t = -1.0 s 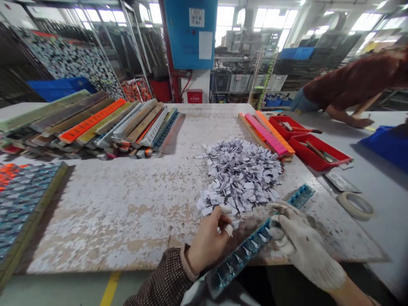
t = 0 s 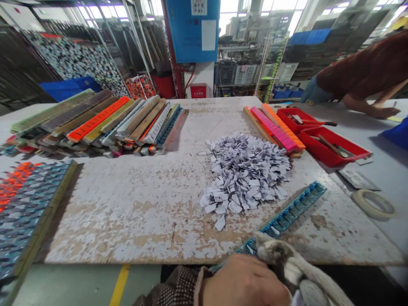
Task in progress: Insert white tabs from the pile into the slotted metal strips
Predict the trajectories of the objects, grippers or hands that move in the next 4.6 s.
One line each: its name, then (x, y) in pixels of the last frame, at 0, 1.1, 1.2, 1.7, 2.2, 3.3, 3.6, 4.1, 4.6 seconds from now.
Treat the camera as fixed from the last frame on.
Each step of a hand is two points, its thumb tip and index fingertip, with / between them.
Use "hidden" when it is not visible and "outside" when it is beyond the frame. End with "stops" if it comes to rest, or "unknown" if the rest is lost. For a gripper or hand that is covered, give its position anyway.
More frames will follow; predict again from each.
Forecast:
blue slotted metal strip: (269, 232) (268, 231) (269, 230) (268, 229) (260, 227) (247, 229) (247, 229) (254, 233) (250, 237)
small white tab: hidden hidden hidden (223, 222) (247, 216) (269, 254) hidden hidden hidden
small white tab: hidden hidden hidden hidden hidden hidden hidden (213, 205) (238, 216)
left hand: (293, 305)/outside (215, 226)/(217, 225) (214, 226)/(217, 226) (224, 226)/(223, 227) (239, 225)/(238, 225) (273, 263)/(244, 269) (272, 274)/(252, 275) (204, 211)/(209, 211) (241, 218)/(234, 224)

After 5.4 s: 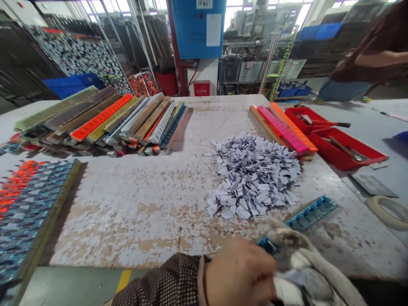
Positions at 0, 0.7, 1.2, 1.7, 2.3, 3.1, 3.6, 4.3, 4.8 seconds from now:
blue slotted metal strip: (265, 247) (264, 246) (263, 248) (260, 251) (261, 251) (261, 251) (255, 252) (267, 242) (267, 242)
small white tab: hidden hidden (218, 208) (235, 220) (255, 234) (257, 234) (257, 223) (288, 262) hidden
left hand: (295, 293)/(259, 292) (206, 211)/(210, 207) (219, 210)/(217, 210) (235, 222)/(231, 220) (259, 236)/(253, 237) (263, 235)/(254, 236) (263, 226)/(250, 225) (300, 275)/(265, 280) (319, 299)/(270, 285)
right hand: (295, 275)/(290, 249) (307, 232)/(306, 236) (299, 224)/(296, 224) (301, 222)/(294, 221) (298, 225)/(289, 226) (295, 222)/(292, 223) (282, 232)/(281, 231) (282, 251)/(277, 232) (298, 263)/(287, 240)

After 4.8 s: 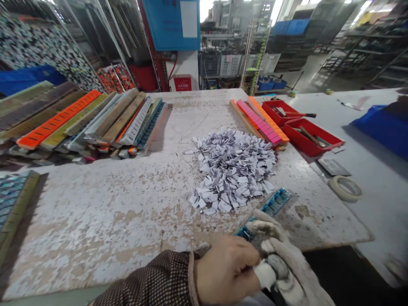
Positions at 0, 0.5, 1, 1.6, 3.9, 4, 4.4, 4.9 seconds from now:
blue slotted metal strip: (241, 235) (242, 241) (241, 241) (240, 243) (252, 224) (252, 224) (252, 224) (233, 246)
small white tab: hidden hidden hidden hidden (286, 282) (274, 251) (269, 249) hidden
left hand: (283, 282)/(244, 277) (246, 256)/(237, 241) (248, 255)/(239, 240) (249, 256)/(240, 241) (298, 298)/(260, 300) (283, 261)/(251, 269) (269, 257)/(250, 255) (207, 200)/(209, 201)
right hand: (270, 250)/(259, 231) (265, 216)/(264, 218) (261, 216)/(260, 218) (261, 218)/(259, 219) (288, 260)/(278, 245) (286, 251)/(277, 236) (282, 241)/(273, 232) (273, 212)/(271, 213)

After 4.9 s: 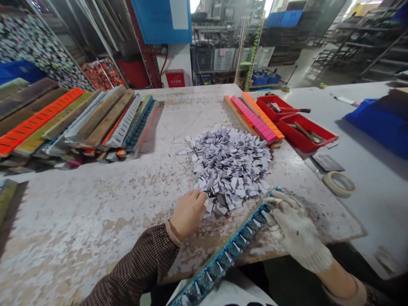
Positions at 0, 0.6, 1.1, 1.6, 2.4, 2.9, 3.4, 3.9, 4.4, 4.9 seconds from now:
blue slotted metal strip: (229, 252) (228, 255) (232, 250) (237, 261) (237, 261) (247, 236) (241, 238) stops
small white tab: hidden hidden hidden (260, 227) (266, 247) hidden hidden hidden hidden hidden
small white tab: hidden hidden hidden hidden hidden hidden hidden hidden (258, 230) (285, 280)
left hand: (201, 203)/(204, 204) (211, 215)/(212, 210) (214, 203)/(216, 203) (258, 250)/(259, 226) (277, 257)/(245, 261) (249, 255)/(243, 235) (248, 260)/(240, 236) (215, 219)/(215, 214) (259, 241)/(253, 231) (295, 291)/(251, 282)
right hand: (269, 214)/(268, 215) (267, 216)/(268, 217) (279, 218)/(278, 217) (267, 219)/(262, 204) (281, 252)/(269, 230) (282, 213)/(280, 217) (274, 208)/(269, 208) (284, 211)/(282, 207) (272, 227)/(264, 217) (274, 254)/(268, 237)

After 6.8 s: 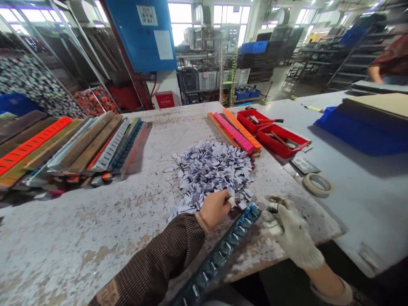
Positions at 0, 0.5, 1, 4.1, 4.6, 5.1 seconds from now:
light grey slotted metal strip: (113, 144) (113, 144) (113, 144) (113, 144) (165, 175) (244, 220)
small white tab: hidden (245, 236) (252, 256) hidden hidden hidden
left hand: (231, 202)/(232, 205) (250, 245)/(228, 253) (259, 261)/(235, 272) (109, 177)/(101, 170) unknown
right hand: (265, 213)/(265, 209) (257, 234)/(252, 224) (269, 254)/(257, 234) unknown

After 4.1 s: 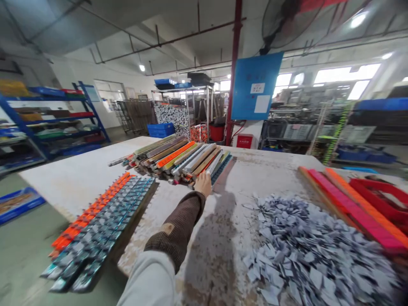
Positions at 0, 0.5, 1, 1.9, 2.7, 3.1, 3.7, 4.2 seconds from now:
light grey slotted metal strip: (214, 163) (250, 206) outside outside outside outside outside outside
small white tab: hidden hidden hidden hidden hidden (275, 287) outside outside

